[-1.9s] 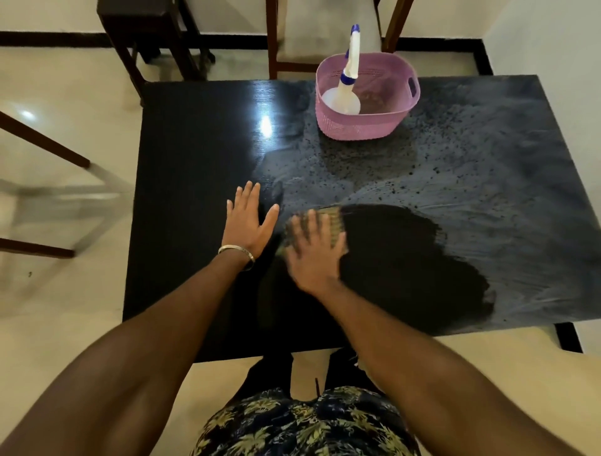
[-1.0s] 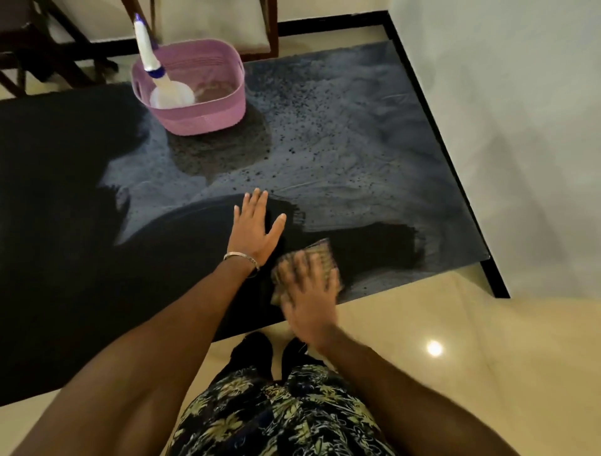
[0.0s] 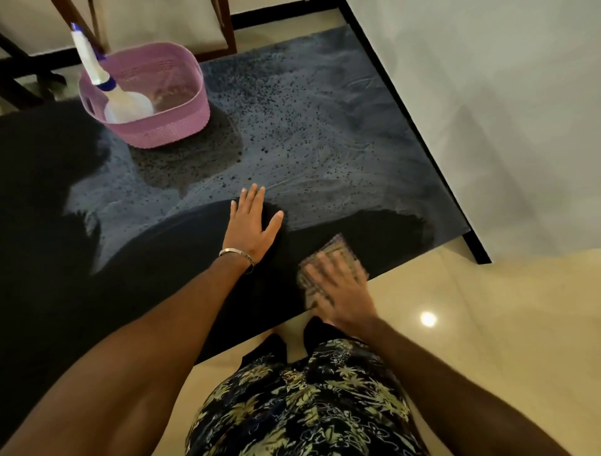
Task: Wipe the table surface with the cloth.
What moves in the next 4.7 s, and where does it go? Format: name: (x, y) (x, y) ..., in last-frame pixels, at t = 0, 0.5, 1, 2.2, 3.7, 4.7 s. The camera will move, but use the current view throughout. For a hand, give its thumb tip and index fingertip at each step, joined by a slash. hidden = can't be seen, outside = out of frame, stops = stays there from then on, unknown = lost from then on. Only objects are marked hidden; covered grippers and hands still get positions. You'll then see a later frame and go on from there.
checkered cloth: (331, 267) (380, 233) (444, 199) (395, 182) (258, 234) (134, 236)
left hand: (279, 211)/(261, 187) (363, 190)/(342, 168) (405, 172)/(381, 151) (321, 172)/(296, 155) (215, 193)/(192, 174) (99, 237)/(72, 228)
right hand: (318, 295)/(310, 265) (365, 258)/(366, 227) (426, 205)/(428, 184) (379, 199)/(379, 172) (258, 266)/(240, 240) (133, 271)/(111, 252)

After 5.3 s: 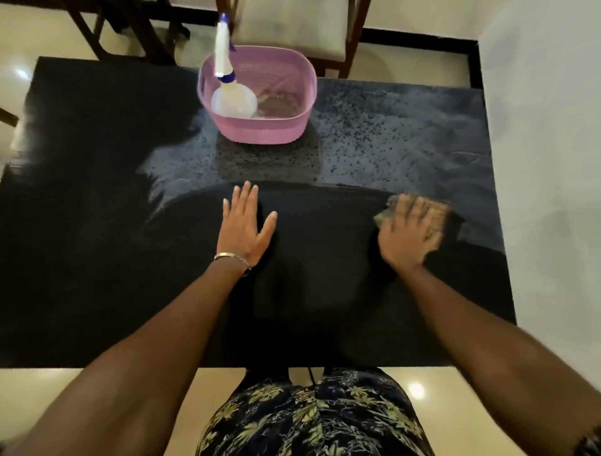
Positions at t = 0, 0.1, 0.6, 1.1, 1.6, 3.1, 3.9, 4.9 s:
checkered cloth: (413, 219) (361, 220) (479, 216) (493, 239) (478, 142) (476, 150) (475, 170) (399, 99)
left hand: (273, 212)/(254, 186) (292, 213)/(272, 187) (399, 214)/(375, 188) (440, 199)/(418, 171) (426, 140)/(409, 115) (406, 141)/(386, 117) (394, 160)/(373, 132) (371, 115)/(348, 91)
right hand: (388, 222)/(407, 200) (342, 237)/(349, 208) (458, 229)/(465, 203) (468, 251)/(483, 225) (457, 151)/(469, 129) (456, 161)/(463, 138) (452, 179)/(463, 156) (382, 115)/(385, 92)

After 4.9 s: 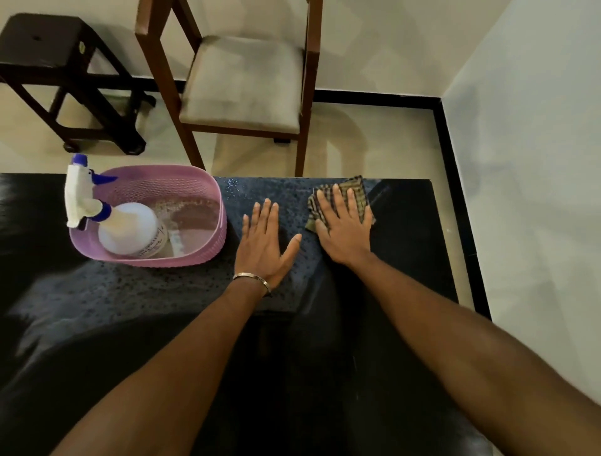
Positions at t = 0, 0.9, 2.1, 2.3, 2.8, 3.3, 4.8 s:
checkered cloth: (338, 201) (299, 188) (406, 288) (367, 307) (417, 359) (376, 331) (243, 337)
left hand: (296, 233)/(273, 202) (284, 243)/(261, 209) (293, 291)/(271, 251) (297, 313)/(274, 271) (294, 357)/(268, 305) (201, 345)/(187, 295) outside
right hand: (319, 220)/(322, 192) (277, 206)/(277, 180) (382, 298)/(393, 268) (339, 325)/(349, 290) (391, 371)/(402, 336) (343, 331)/(364, 302) (213, 337)/(238, 309)

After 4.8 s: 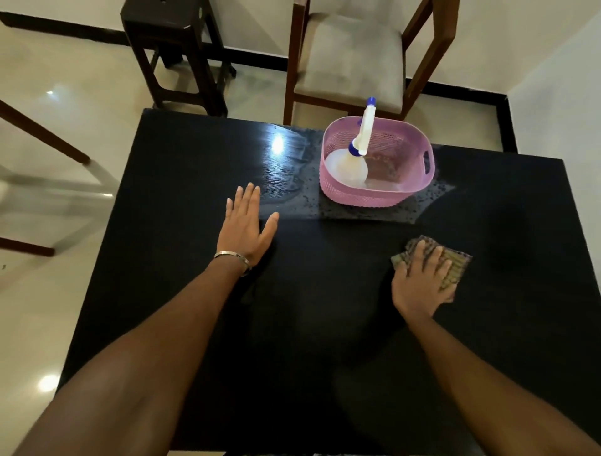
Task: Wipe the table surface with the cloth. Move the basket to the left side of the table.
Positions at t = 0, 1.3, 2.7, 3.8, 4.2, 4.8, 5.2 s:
checkered cloth: (433, 266) (288, 229) (457, 266) (345, 279) stops
pink plastic basket with spray bottle: (377, 163) (377, 163) (377, 163) (379, 163) (375, 163) (276, 144) (186, 178)
left hand: (274, 213)/(255, 187) (235, 222)/(217, 193) (380, 241)/(357, 207) (345, 168)/(335, 172) (336, 177)/(328, 176) (238, 175)/(231, 169) (153, 220)/(144, 211)
right hand: (401, 266)/(422, 245) (260, 254)/(257, 224) (458, 279)/(472, 255) (419, 181)/(423, 188) (413, 187)/(402, 183) (325, 162)/(313, 160) (240, 182)/(232, 184)

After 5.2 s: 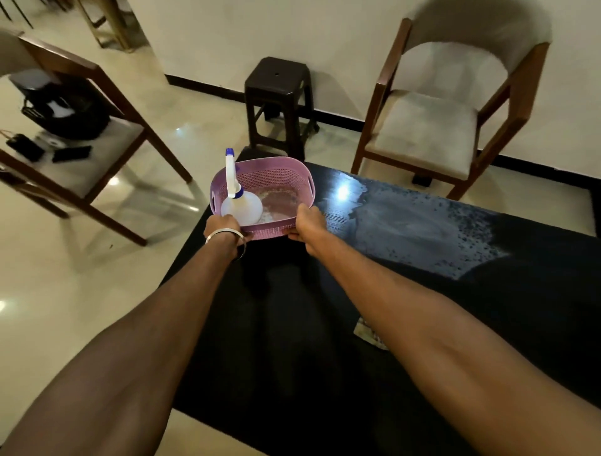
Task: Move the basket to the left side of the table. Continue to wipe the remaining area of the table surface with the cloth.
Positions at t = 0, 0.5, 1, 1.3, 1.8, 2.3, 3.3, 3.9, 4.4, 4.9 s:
checkered cloth: (370, 334) (370, 334) (370, 334) (390, 317) (389, 296) (348, 195) (334, 245) (505, 268) (441, 264) (438, 227)
pink plastic basket with spray bottle: (263, 197) (239, 215) stops
left hand: (232, 223)/(227, 216) (211, 243)/(207, 237) (244, 249)/(239, 259) (356, 266)/(341, 240) (378, 230)/(367, 207) (342, 191)/(332, 175) (366, 195)/(360, 180) (372, 214)/(366, 194) (380, 217)/(374, 196) (367, 213)/(359, 192)
right hand: (301, 208)/(295, 209) (278, 221)/(276, 222) (310, 232)/(324, 222) (373, 281)/(387, 262) (380, 287)/(400, 264) (337, 196)/(348, 174) (327, 234)/(337, 213) (481, 250)/(511, 244) (441, 262)/(454, 241) (431, 221)/(451, 206)

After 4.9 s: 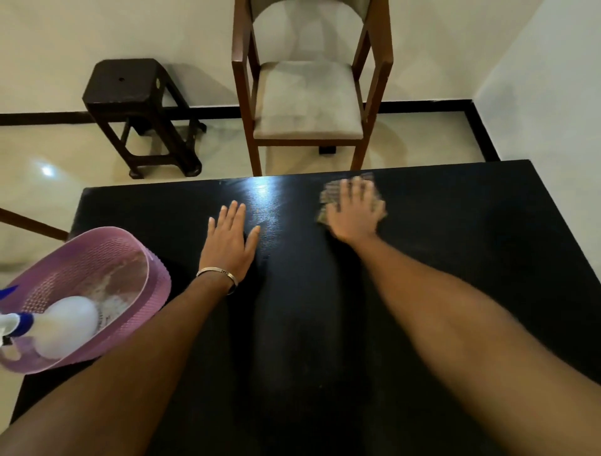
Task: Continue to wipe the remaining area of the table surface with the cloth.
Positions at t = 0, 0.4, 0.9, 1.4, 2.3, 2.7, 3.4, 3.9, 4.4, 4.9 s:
checkered cloth: (348, 199) (344, 189) (328, 175) (262, 230) (260, 367) (500, 359) (272, 376) outside (285, 406) (126, 436)
left hand: (255, 226)/(239, 203) (260, 209)/(245, 188) (229, 190)/(212, 171) (244, 192)/(228, 174) (279, 268)/(262, 241) (307, 343)/(287, 306) (163, 389)/(148, 351) (63, 433)/(71, 382) (104, 434)/(107, 385) (97, 434)/(104, 410)
right hand: (333, 204)/(348, 180) (336, 195)/(343, 171) (311, 177)/(321, 159) (247, 253)/(242, 228) (232, 392)/(231, 357) (480, 371)/(497, 338) (245, 393)/(258, 351) outside (258, 426)/(279, 382) (133, 420)/(160, 365)

